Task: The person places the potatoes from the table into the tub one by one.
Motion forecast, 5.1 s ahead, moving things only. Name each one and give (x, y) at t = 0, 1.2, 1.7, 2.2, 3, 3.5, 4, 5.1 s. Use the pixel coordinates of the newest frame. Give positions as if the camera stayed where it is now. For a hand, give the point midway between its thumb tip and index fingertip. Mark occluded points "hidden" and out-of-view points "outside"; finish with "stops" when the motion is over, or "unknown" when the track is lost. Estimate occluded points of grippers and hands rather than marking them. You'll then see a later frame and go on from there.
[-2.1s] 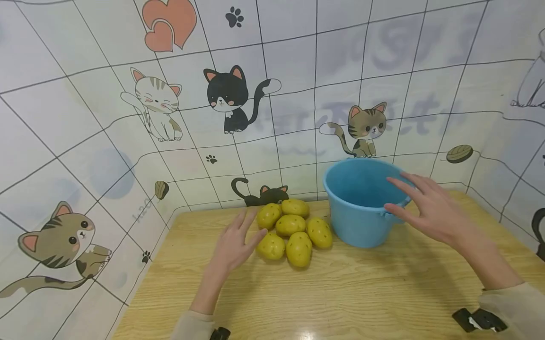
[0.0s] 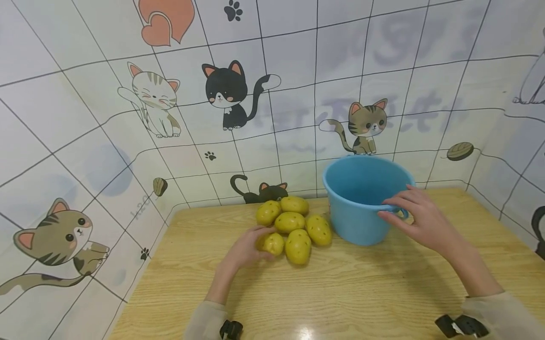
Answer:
yellow potato: (272, 244) (271, 222) (281, 211) (292, 201) (310, 185) (325, 179) (342, 181) hidden
left hand: (278, 244) (278, 222) (289, 210) (299, 200) (319, 183) (334, 177) (350, 180) (355, 189)

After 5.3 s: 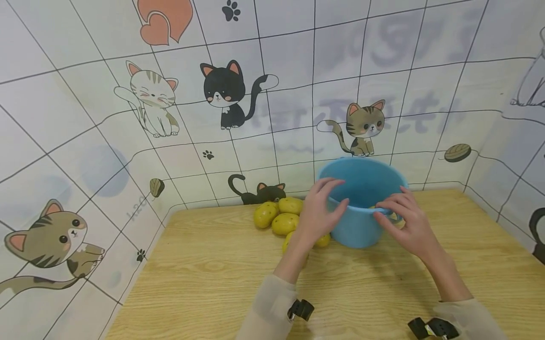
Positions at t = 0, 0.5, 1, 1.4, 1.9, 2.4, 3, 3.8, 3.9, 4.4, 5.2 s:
yellow potato: (287, 245) (287, 245) (287, 245) (287, 245) (287, 245) (287, 245) (287, 245) (287, 244) (287, 244) (285, 242) (282, 220)
left hand: (349, 193) (337, 197) (325, 204) (318, 211) (311, 220) (306, 229) (303, 237) (300, 241) (300, 241) (297, 240) (293, 218)

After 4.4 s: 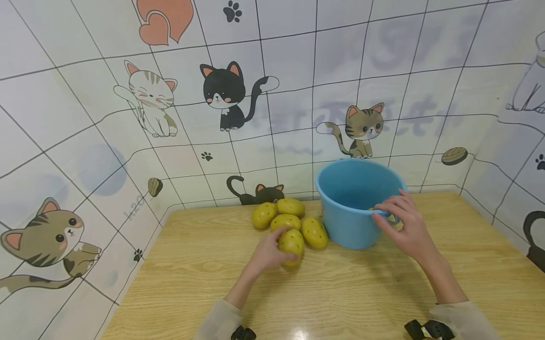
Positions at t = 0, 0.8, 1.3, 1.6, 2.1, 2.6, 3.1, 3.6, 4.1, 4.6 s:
yellow potato: (291, 246) (288, 225) (293, 211) (298, 201) (307, 187) (318, 180) (330, 178) (337, 180) (342, 192) (347, 203)
left hand: (298, 242) (294, 221) (299, 205) (303, 196) (311, 183) (321, 175) (334, 172) (343, 174) (341, 182) (334, 185)

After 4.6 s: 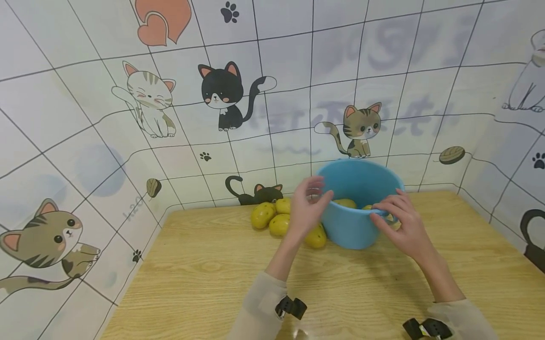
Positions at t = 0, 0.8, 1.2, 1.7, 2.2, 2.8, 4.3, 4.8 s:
yellow potato: (315, 235) (315, 235) (315, 235) (315, 235) (315, 235) (313, 233) (320, 248) (315, 232)
left hand: (332, 185) (316, 191) (309, 197) (307, 205) (312, 214) (318, 220) (326, 243) (321, 228)

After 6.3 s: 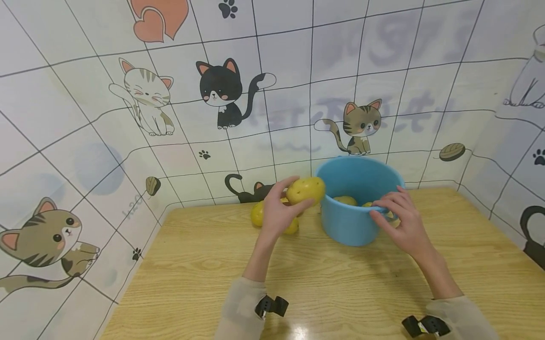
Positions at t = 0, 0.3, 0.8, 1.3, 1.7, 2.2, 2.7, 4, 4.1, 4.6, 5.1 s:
yellow potato: (306, 192) (313, 188) (324, 183) (333, 180) (336, 178) hidden hidden hidden hidden hidden hidden
left hand: (309, 189) (316, 185) (327, 179) (336, 176) (339, 174) (338, 179) (329, 182) (300, 201) (299, 203) (292, 210) (290, 217)

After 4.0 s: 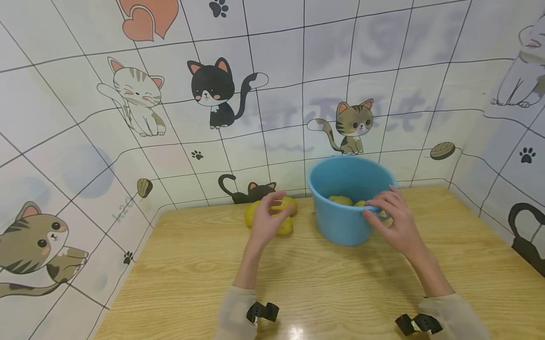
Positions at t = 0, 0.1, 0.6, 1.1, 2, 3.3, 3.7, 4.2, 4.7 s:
yellow potato: (282, 225) (282, 225) (282, 225) (282, 225) (281, 223) (283, 204) (286, 194) (294, 184) (311, 176)
left hand: (294, 201) (292, 202) (286, 209) (284, 217) (285, 224) (286, 205) (288, 194) (297, 185) (312, 176)

